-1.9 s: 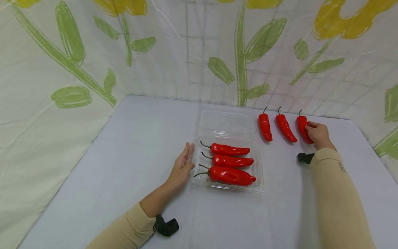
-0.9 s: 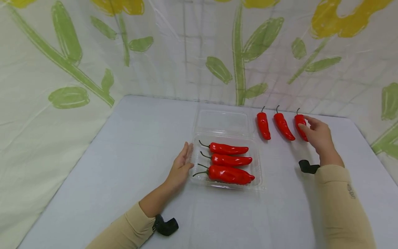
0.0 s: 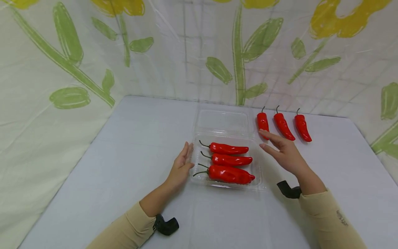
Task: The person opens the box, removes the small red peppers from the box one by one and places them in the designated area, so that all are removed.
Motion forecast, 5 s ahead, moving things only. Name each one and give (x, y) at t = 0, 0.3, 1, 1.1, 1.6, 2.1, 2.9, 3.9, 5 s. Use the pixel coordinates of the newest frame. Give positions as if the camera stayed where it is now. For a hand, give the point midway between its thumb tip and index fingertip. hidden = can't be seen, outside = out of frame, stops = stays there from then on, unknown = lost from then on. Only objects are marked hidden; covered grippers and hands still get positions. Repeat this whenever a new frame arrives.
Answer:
red pepper: (230, 174) (230, 174) (226, 174) (225, 174) (223, 173) (223, 174) (226, 167) (239, 157) (264, 147)
right hand: (257, 139) (242, 152) (224, 173) (221, 174) (216, 176) (215, 176) (219, 170) (237, 157) (263, 143)

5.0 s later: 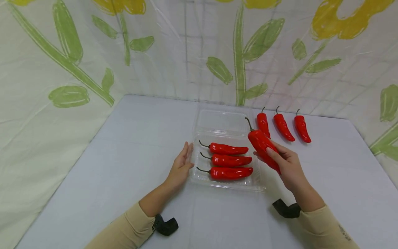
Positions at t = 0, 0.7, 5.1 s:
red pepper: (264, 148) (301, 138) (320, 129)
right hand: (263, 144) (303, 130) (324, 114)

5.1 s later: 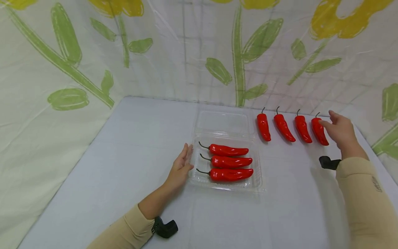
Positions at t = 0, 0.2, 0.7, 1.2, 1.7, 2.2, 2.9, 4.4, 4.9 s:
red pepper: (230, 175) (230, 175) (230, 175) (230, 175) (230, 175) (230, 175) (228, 177) (222, 178) (223, 178)
right hand: (325, 114) (320, 112) (309, 117) (300, 124) (266, 141) (237, 163) (226, 173) (215, 175) (215, 175)

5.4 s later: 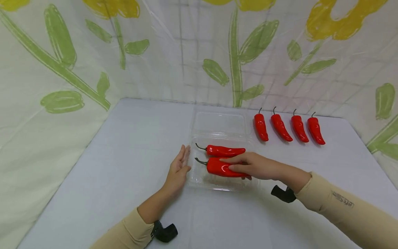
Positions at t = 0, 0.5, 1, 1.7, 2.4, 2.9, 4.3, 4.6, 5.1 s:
red pepper: (227, 168) (231, 169) (235, 170) (258, 162) (274, 160) (276, 163) (269, 173) (268, 177) (268, 177)
right hand: (224, 168) (229, 164) (233, 166) (256, 157) (273, 155) (276, 157) (268, 166) (271, 162) (248, 153)

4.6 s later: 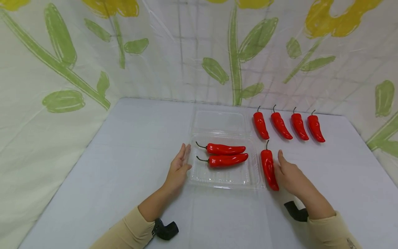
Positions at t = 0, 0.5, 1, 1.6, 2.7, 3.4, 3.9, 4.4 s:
red pepper: (228, 160) (228, 160) (228, 160) (226, 161) (217, 163) (213, 168) (217, 161) (224, 157)
right hand: (271, 160) (248, 151) (228, 159) (223, 160) (214, 169) (209, 169) (215, 162) (226, 157)

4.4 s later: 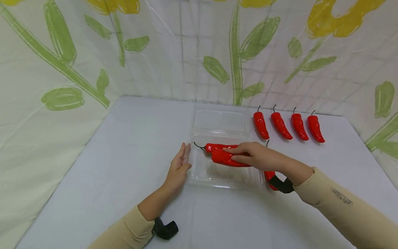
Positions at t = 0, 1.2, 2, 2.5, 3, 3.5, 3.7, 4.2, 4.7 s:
red pepper: (231, 158) (248, 159) (272, 156) (290, 157) (298, 162) (296, 165) (293, 166) stops
right hand: (226, 157) (246, 156) (272, 150) (290, 149) (298, 155) (296, 159) stops

